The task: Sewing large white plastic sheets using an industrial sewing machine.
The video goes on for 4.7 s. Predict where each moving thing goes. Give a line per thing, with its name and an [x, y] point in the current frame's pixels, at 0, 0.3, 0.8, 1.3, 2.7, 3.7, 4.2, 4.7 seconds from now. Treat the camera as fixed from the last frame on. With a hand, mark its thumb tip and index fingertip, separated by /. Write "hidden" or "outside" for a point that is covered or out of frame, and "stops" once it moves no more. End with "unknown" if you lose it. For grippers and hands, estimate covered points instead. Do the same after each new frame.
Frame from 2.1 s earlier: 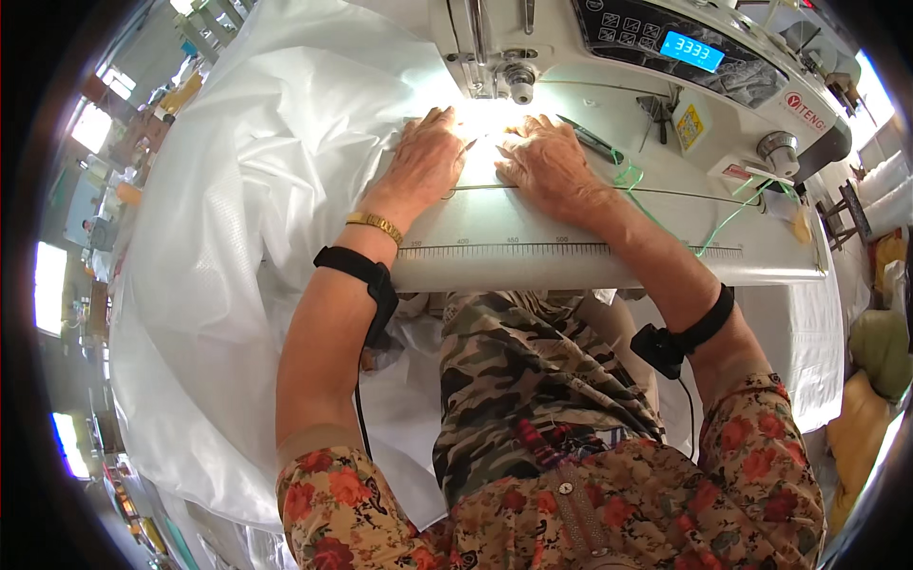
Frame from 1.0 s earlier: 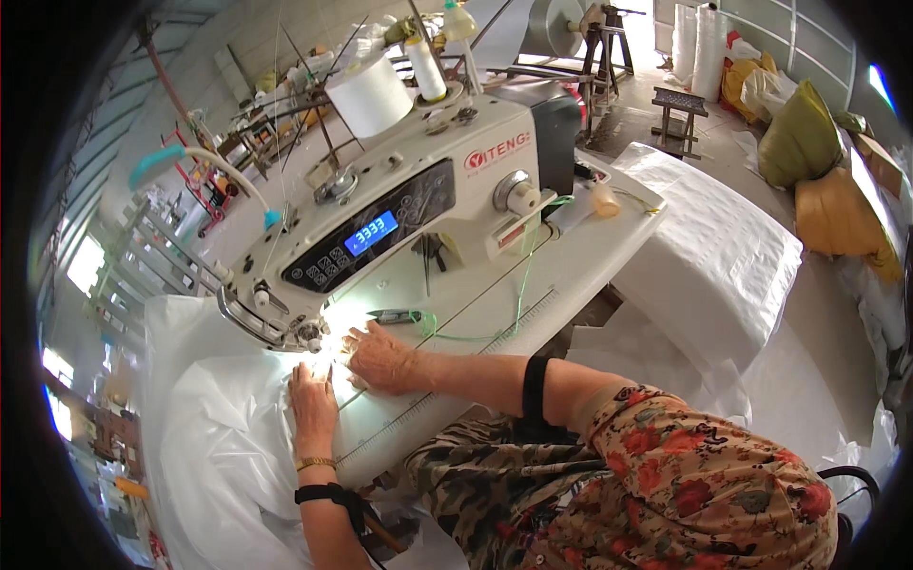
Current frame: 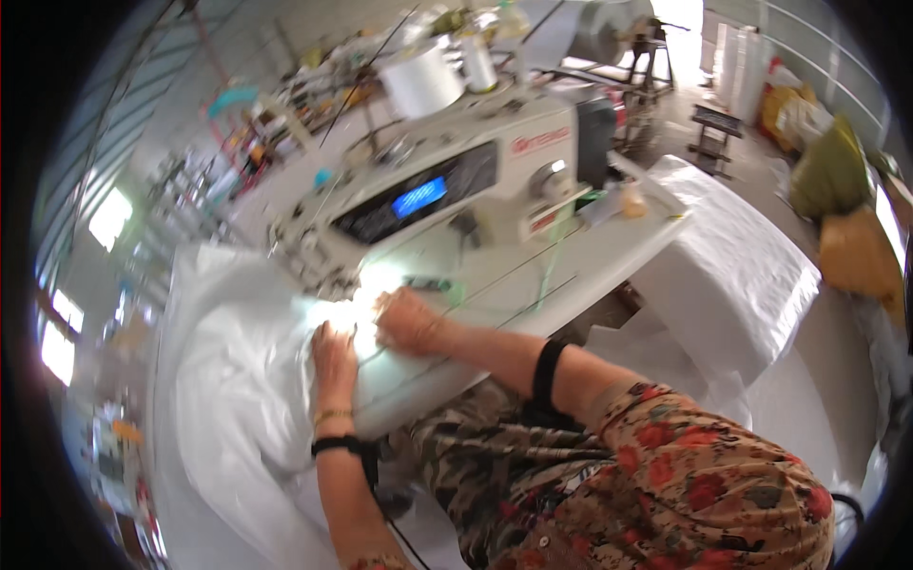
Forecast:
large white plastic sheet: [242, 399] [239, 433] [239, 444] [237, 440] [239, 439] stops
black thread snips on a green string: [427, 285] [427, 285] [417, 265] [393, 298] [383, 287] [381, 294] stops
left hand: [349, 337]/[348, 334] [353, 331]/[352, 331] [355, 326]/[353, 323] [353, 328]/[355, 326] [352, 328]/[355, 316] [356, 326]/[356, 317] [357, 326]/[357, 317] [353, 330]/[351, 325]
right hand: [381, 339]/[380, 321] [389, 322]/[384, 301] [427, 287]/[427, 282] [396, 306]/[398, 284] [392, 292]/[402, 282] [396, 291]/[404, 289] stops

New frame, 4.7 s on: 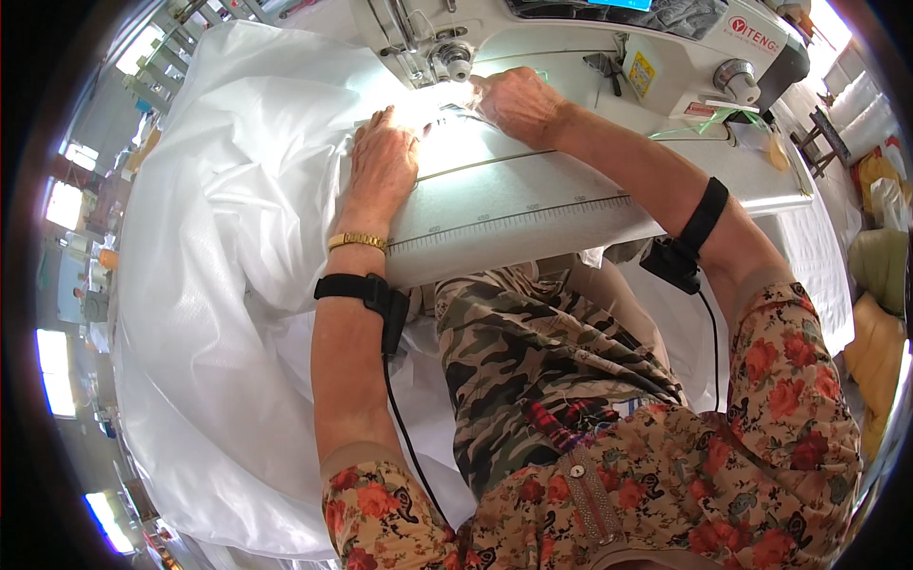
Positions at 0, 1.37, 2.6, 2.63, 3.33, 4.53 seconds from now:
large white plastic sheet: [225, 256] [232, 179] [234, 151] stops
black thread snips on a green string: [471, 103] hidden [521, 117] stops
left hand: [415, 138]/[411, 132] [393, 146]/[392, 139] [381, 146]/[385, 137] stops
right hand: [495, 108]/[501, 111] [492, 130]/[491, 112] [534, 189]/[543, 178] [533, 190]/[543, 179] [532, 185]/[538, 170] [534, 185]/[543, 166]

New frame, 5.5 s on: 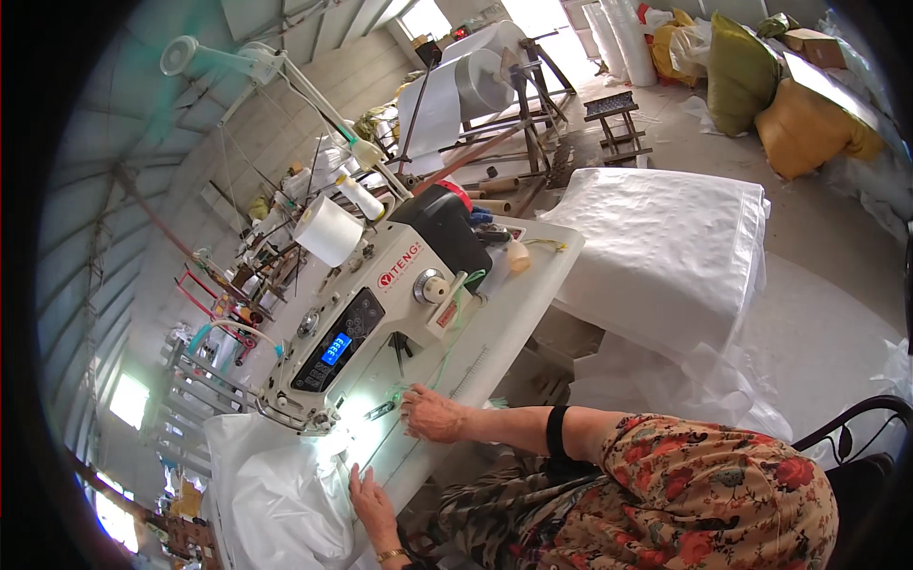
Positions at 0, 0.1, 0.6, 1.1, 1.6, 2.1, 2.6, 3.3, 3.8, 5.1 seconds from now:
left hand: [375, 486]/[369, 471] [387, 493]/[379, 479] [497, 521]/[492, 506] [498, 520]/[493, 507] unknown

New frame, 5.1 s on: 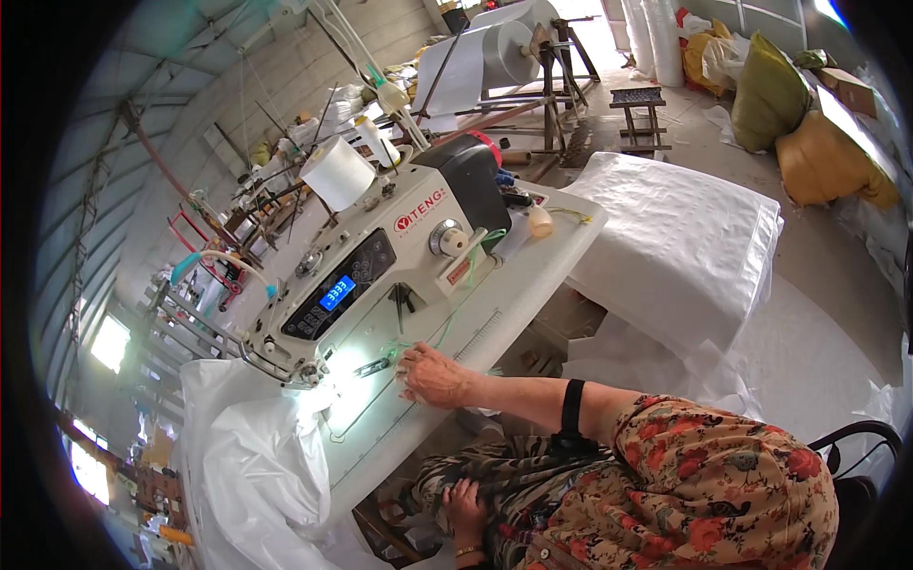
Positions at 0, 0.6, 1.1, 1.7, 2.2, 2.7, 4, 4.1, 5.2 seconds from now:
large white plastic sheet: [254, 463] [254, 463] [254, 463] [254, 463] [254, 463] [254, 463] [304, 552] [304, 558] [359, 548]
left hand: [481, 497]/[476, 483] [480, 495]/[475, 483] [481, 495]/[476, 482] [482, 494]/[475, 483] [479, 497]/[474, 483] [443, 562]/[415, 538] outside unknown
right hand: [404, 393]/[406, 379] [404, 392]/[408, 380] [402, 394]/[407, 382] [401, 393]/[405, 379] [402, 394]/[406, 382] [417, 384]/[407, 360] [418, 442]/[403, 431] [429, 473]/[413, 464] [457, 527]/[449, 533]

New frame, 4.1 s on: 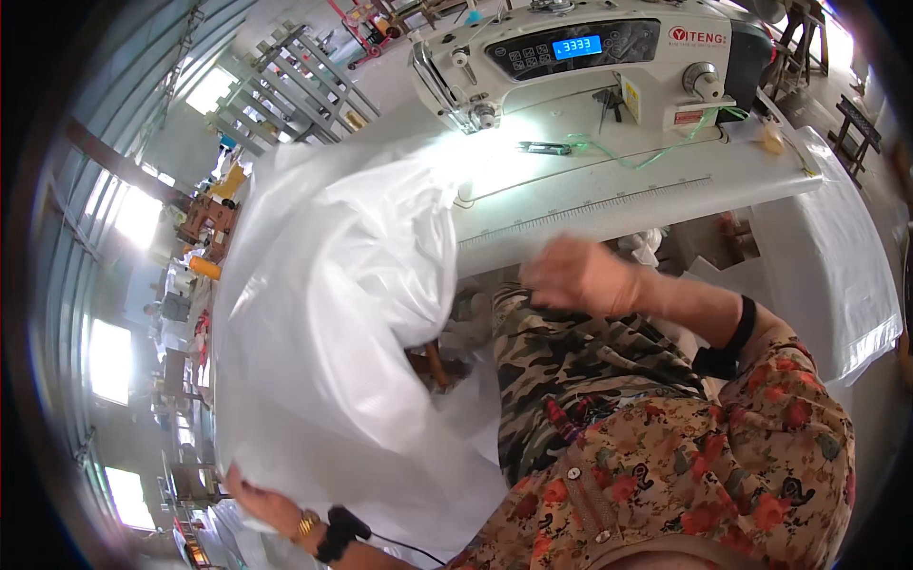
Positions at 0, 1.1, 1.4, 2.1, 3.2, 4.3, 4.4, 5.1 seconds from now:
large white plastic sheet: [335, 321] [409, 333] [401, 340] [416, 358] [426, 344] [430, 320] [431, 317] [400, 310]
left hand: [249, 464]/[238, 457] [487, 382]/[503, 344] [526, 364]/[510, 351] [511, 330]/[506, 306] [540, 330]/[539, 324] [559, 323]/[555, 324] [551, 319]/[547, 322] [507, 234]/[503, 236]
right hand: [548, 287]/[539, 268] [530, 362]/[510, 363] [503, 404]/[511, 404] [536, 282]/[535, 279] [506, 179]/[500, 165] [507, 192]/[517, 179] [504, 193]/[518, 180] [508, 188]/[505, 180]

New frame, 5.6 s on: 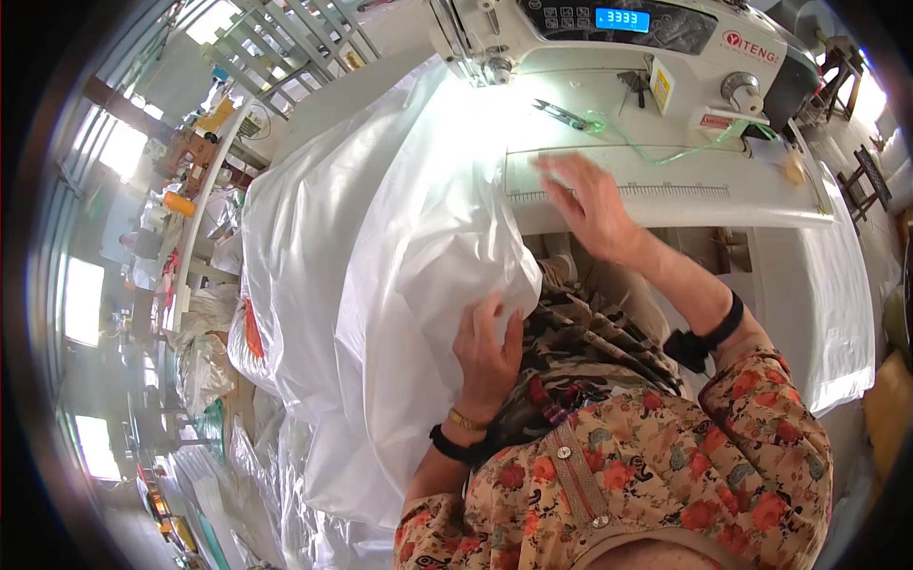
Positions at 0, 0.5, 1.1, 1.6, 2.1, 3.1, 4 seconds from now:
large white plastic sheet: [378, 278] [389, 291] [370, 281] [369, 259] [366, 265] [352, 239] [379, 283]
left hand: [515, 306]/[498, 289] [542, 296]/[523, 272] [473, 236]/[473, 226] [484, 247]/[485, 244] [502, 260]/[503, 262] [488, 153]/[486, 157] [414, 405]/[393, 400]
right hand: [544, 195]/[541, 169] [511, 328]/[499, 310] [515, 224]/[508, 211] [449, 317]/[449, 308] [489, 167]/[505, 151] [507, 167]/[505, 152] [464, 313]/[485, 278]

